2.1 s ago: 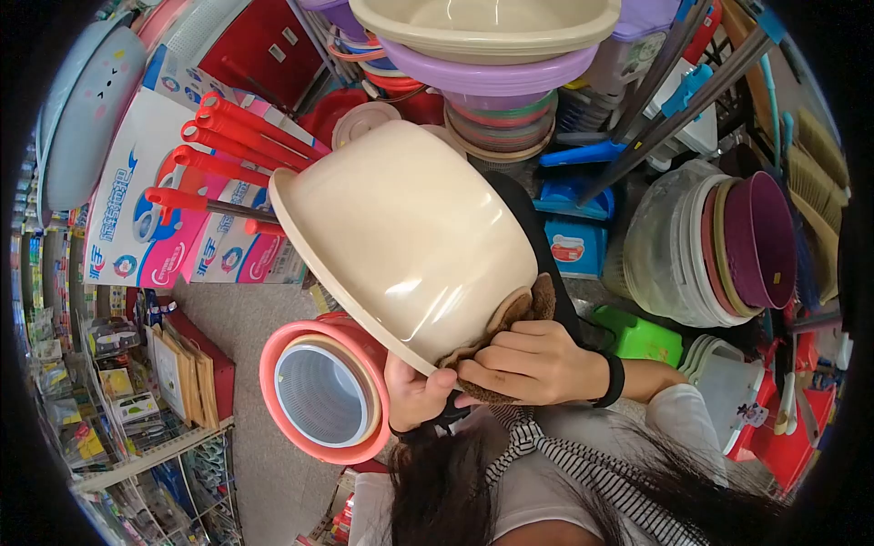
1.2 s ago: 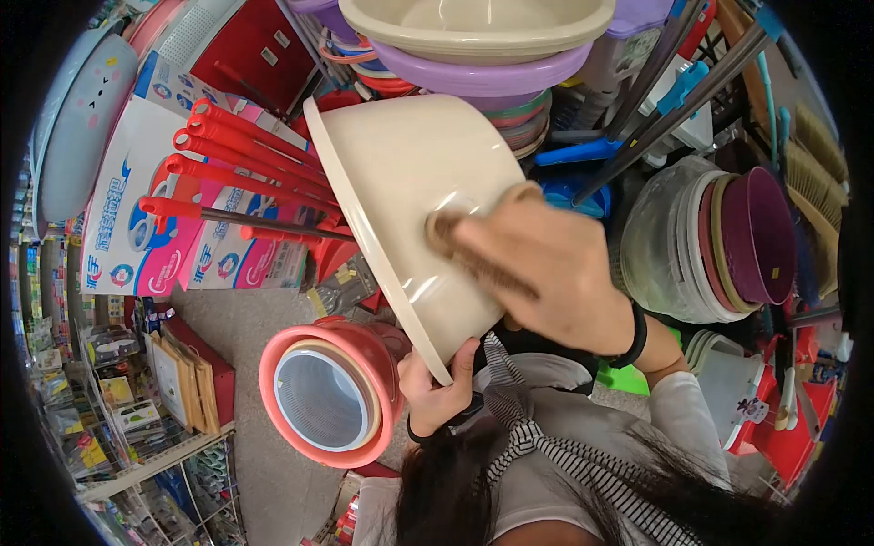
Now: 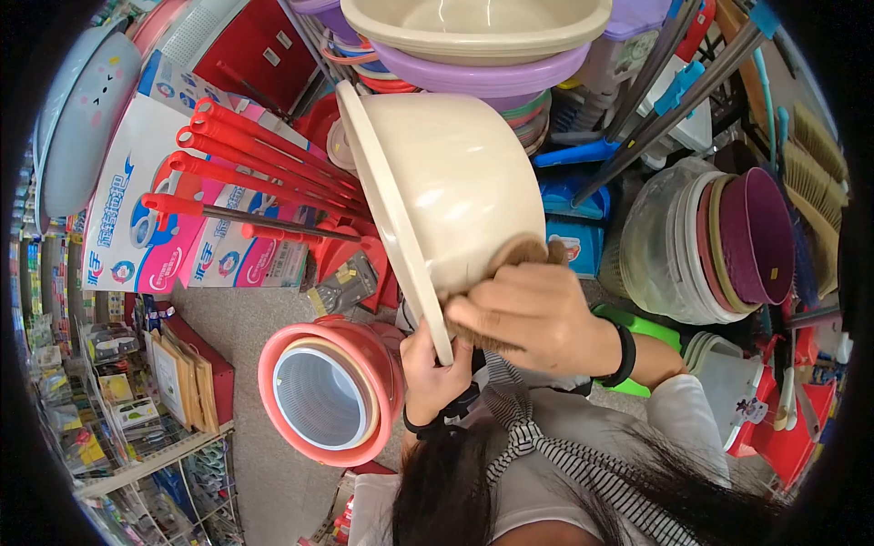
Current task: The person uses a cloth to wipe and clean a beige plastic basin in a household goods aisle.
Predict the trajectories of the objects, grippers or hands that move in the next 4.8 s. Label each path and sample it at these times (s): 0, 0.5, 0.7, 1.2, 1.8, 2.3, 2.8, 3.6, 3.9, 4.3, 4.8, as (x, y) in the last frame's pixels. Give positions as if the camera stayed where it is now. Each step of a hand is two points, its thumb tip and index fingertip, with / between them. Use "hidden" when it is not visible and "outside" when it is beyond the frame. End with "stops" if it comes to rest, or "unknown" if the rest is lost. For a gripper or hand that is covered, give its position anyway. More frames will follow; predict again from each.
beige plastic basin: (440, 210) (440, 212) (440, 217) (437, 212) (472, 209) (460, 211) (427, 247) (456, 226) (464, 221) (469, 225) (468, 242)
brown cloth: (508, 273) (499, 270) (531, 246) (491, 269) (556, 240) (513, 326) (488, 353) (500, 294) (510, 316) (525, 313) (554, 264)
left hand: (473, 323)/(456, 304) (480, 331)/(465, 321) (484, 334)/(473, 326) (474, 332)/(460, 328) (492, 345)/(490, 334) (473, 416)/(472, 363) (406, 339)/(341, 262) (457, 373)/(408, 304) (467, 365)/(424, 304) (474, 358)/(422, 310) (486, 354)/(451, 328)
right hand: (485, 321)/(454, 288) (495, 293)/(473, 255) (511, 224)/(501, 190) (482, 271)/(474, 239) (532, 242)/(538, 202) (454, 360)/(475, 323) (467, 369)/(465, 340) (491, 313)/(474, 282) (492, 343)/(473, 308) (494, 363)/(469, 329) (532, 213)/(540, 174)

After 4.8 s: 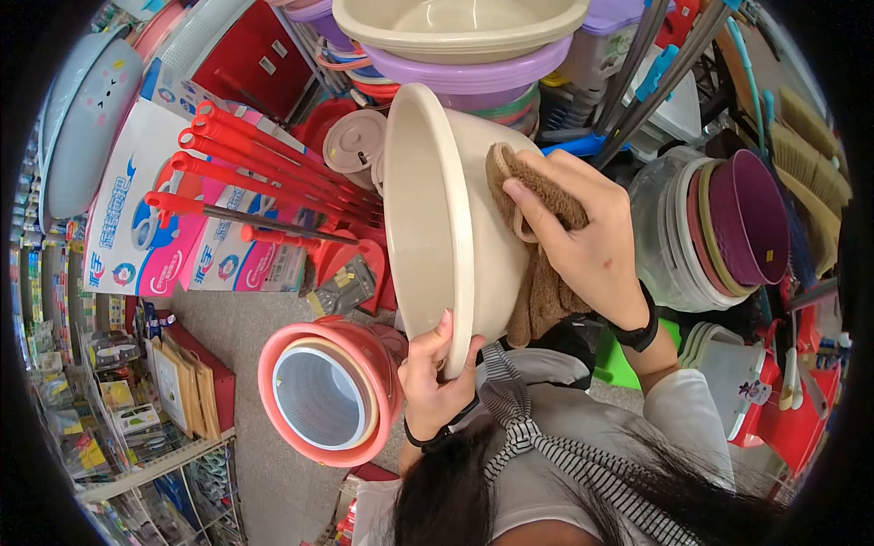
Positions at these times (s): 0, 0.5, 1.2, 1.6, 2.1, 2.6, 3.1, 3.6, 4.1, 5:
beige plastic basin: (457, 228) (458, 222) (456, 211) (453, 223) (450, 226) (458, 229) (452, 224) (458, 233) (457, 196) (457, 218)
brown cloth: (538, 239) (528, 253) (506, 259) (527, 205) (518, 199) (538, 192) (500, 242) (509, 171) (536, 189) (506, 266)
left hand: (479, 338)/(443, 311) (480, 343)/(451, 316) (464, 341)/(439, 320) (452, 341)/(437, 323) (448, 343)/(419, 325) (454, 350)/(435, 337) (432, 354)/(417, 340) (448, 357)/(427, 347) (478, 336)/(470, 301) (484, 349)/(475, 312)
right hand: (514, 191)/(519, 155) (508, 256)/(507, 210) (499, 272)/(472, 237) (495, 188)/(480, 135) (479, 173)/(459, 131) (504, 155)/(481, 110) (491, 258)/(458, 235) (485, 171)/(459, 133) (523, 244)/(516, 229) (511, 298)/(486, 261)

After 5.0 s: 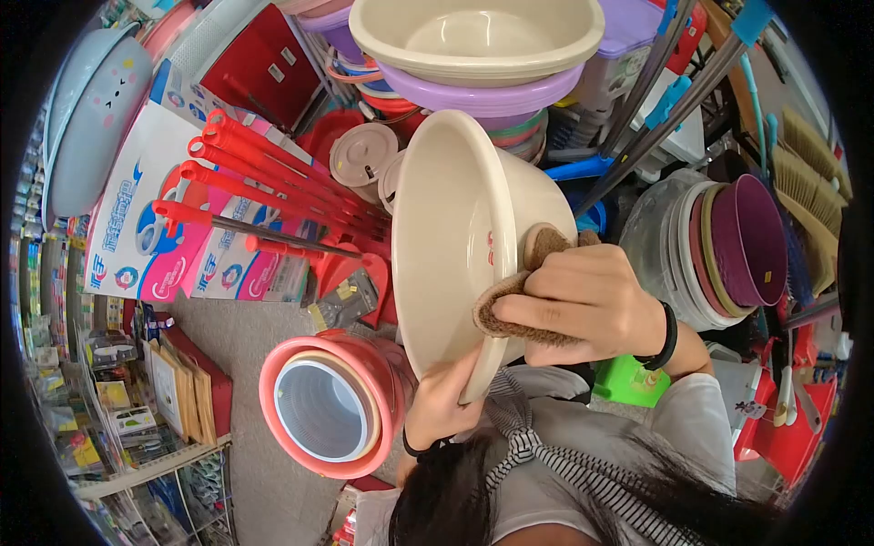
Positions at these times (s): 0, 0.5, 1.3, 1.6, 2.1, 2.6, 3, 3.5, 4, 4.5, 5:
beige plastic basin: (470, 243) (469, 256) (452, 240) (454, 236) (446, 255) (433, 261) (454, 261) (456, 252) (475, 264) (455, 263) (391, 246)
brown cloth: (522, 298) (549, 237) (514, 263) (530, 256) (539, 259) (537, 236) (542, 200) (531, 219) (562, 203) (547, 190) (507, 300)
left hand: (492, 370)/(485, 335) (484, 375)/(478, 342) (484, 368)/(438, 325) (506, 392)/(449, 324) (474, 393)/(432, 345) (436, 392)/(413, 360) (460, 388)/(433, 364) (458, 373)/(443, 367) (461, 397)/(442, 386) (449, 383)/(437, 374) (424, 355)/(404, 333)
right hand: (525, 327)/(505, 293) (518, 216)/(489, 172) (507, 300)/(471, 267) (493, 333)/(454, 292) (528, 222)/(503, 178) (534, 240)/(510, 203) (533, 196)/(511, 160) (523, 242)/(508, 194) (546, 188)/(522, 158) (529, 171)/(510, 138) (485, 339)/(469, 325)

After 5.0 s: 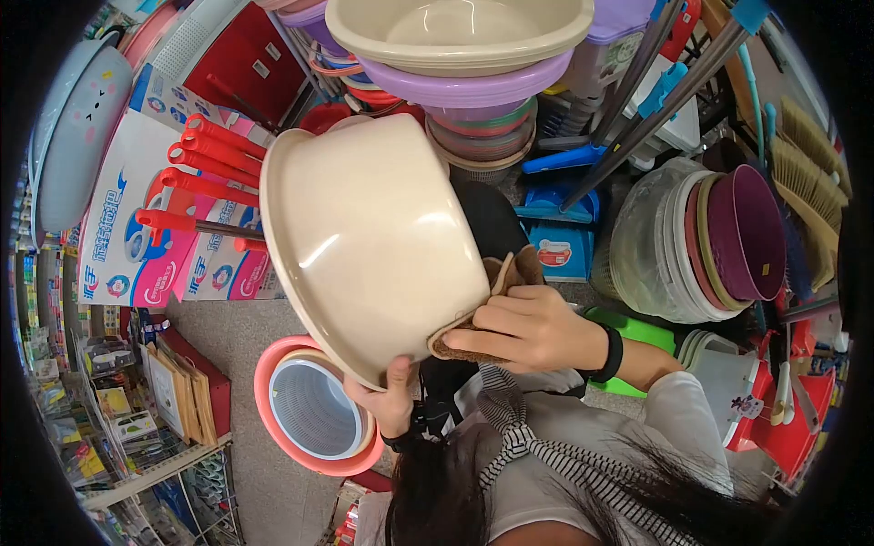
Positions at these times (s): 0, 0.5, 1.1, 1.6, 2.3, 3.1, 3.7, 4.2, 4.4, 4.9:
beige plastic basin: (371, 248) (403, 249) (391, 243) (359, 248) (350, 250) (336, 262) (347, 265) (388, 241) (386, 241) (438, 245)
brown cloth: (492, 303) (518, 158) (470, 251) (492, 300) (471, 303) (474, 296) (487, 273) (481, 241) (457, 278) (502, 238)
left hand: (408, 360)/(388, 336) (418, 361)/(396, 342) (419, 356)/(402, 340) (391, 346)/(363, 325) (383, 328)/(353, 307) (356, 324)/(333, 305) (366, 347)/(339, 324) (419, 344)/(406, 336) (413, 353)/(399, 341) (430, 376)/(421, 364)
right hand: (470, 342)/(452, 330) (502, 138)/(466, 99) (478, 247)/(449, 226) (486, 338)/(458, 329) (462, 332)/(427, 328) (475, 321)/(454, 314) (474, 260)/(466, 235) (474, 241)/(445, 210) (482, 291)/(439, 285) (503, 237)/(476, 211)

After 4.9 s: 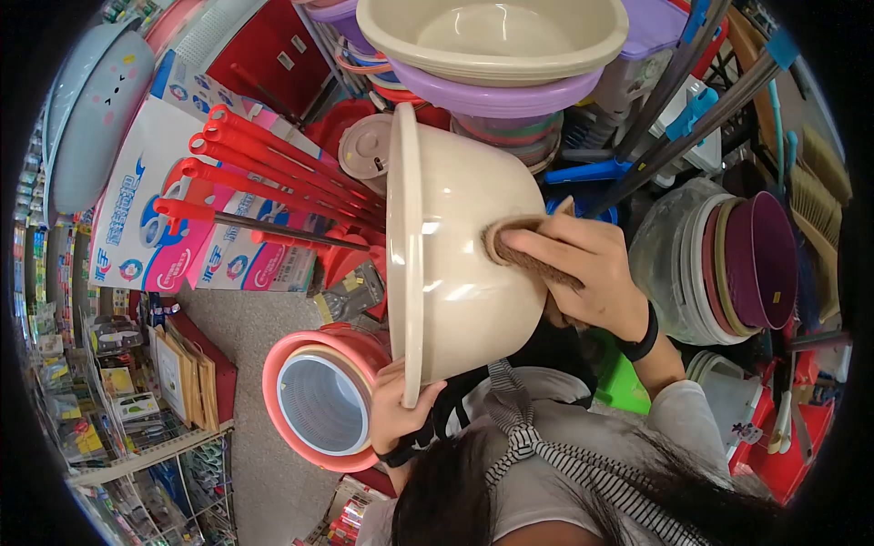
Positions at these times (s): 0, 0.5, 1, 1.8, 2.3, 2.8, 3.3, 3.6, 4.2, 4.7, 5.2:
beige plastic basin: (462, 254) (459, 274) (478, 259) (479, 237) (483, 250) (427, 309) (419, 299) (401, 281) (458, 284) (476, 274) (481, 270)
brown cloth: (530, 255) (536, 263) (568, 230) (570, 292) (547, 346) (509, 370) (512, 320) (617, 249) (502, 268) (498, 224) (502, 247)
left hand: (444, 382)/(436, 370) (443, 378)/(415, 362) (459, 379)/(438, 369) (476, 369)/(476, 349) (489, 388)/(499, 351) (444, 416)/(418, 342) (440, 415)/(375, 365) (362, 412)/(325, 356) (391, 353)/(390, 324) (418, 328)/(421, 307) (423, 325)/(428, 305)
right hand: (530, 253)/(507, 227) (526, 283)/(505, 264) (556, 236)/(535, 213) (540, 281)/(540, 242) (498, 363)/(516, 330) (506, 398)/(487, 376) (514, 329)/(487, 313) (640, 192)/(643, 164) (512, 308)/(480, 253) (482, 231)/(470, 201) (424, 276)/(401, 258)

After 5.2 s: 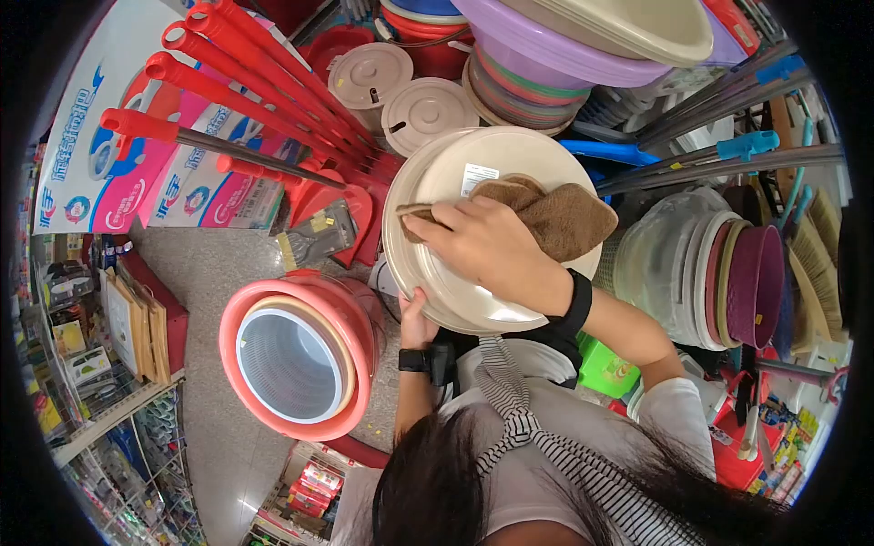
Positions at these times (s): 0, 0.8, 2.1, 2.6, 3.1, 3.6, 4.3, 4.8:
brown cloth: (546, 216) (574, 180) (579, 200) (584, 177) (601, 201) (572, 184) (588, 188) (555, 219)
right hand: (445, 233)/(420, 207) (514, 152)/(504, 130) (472, 186)/(450, 164) (534, 152)/(531, 126) (523, 188)/(511, 158) (557, 157)/(549, 132) (482, 165)/(472, 138) (465, 281)/(432, 269)

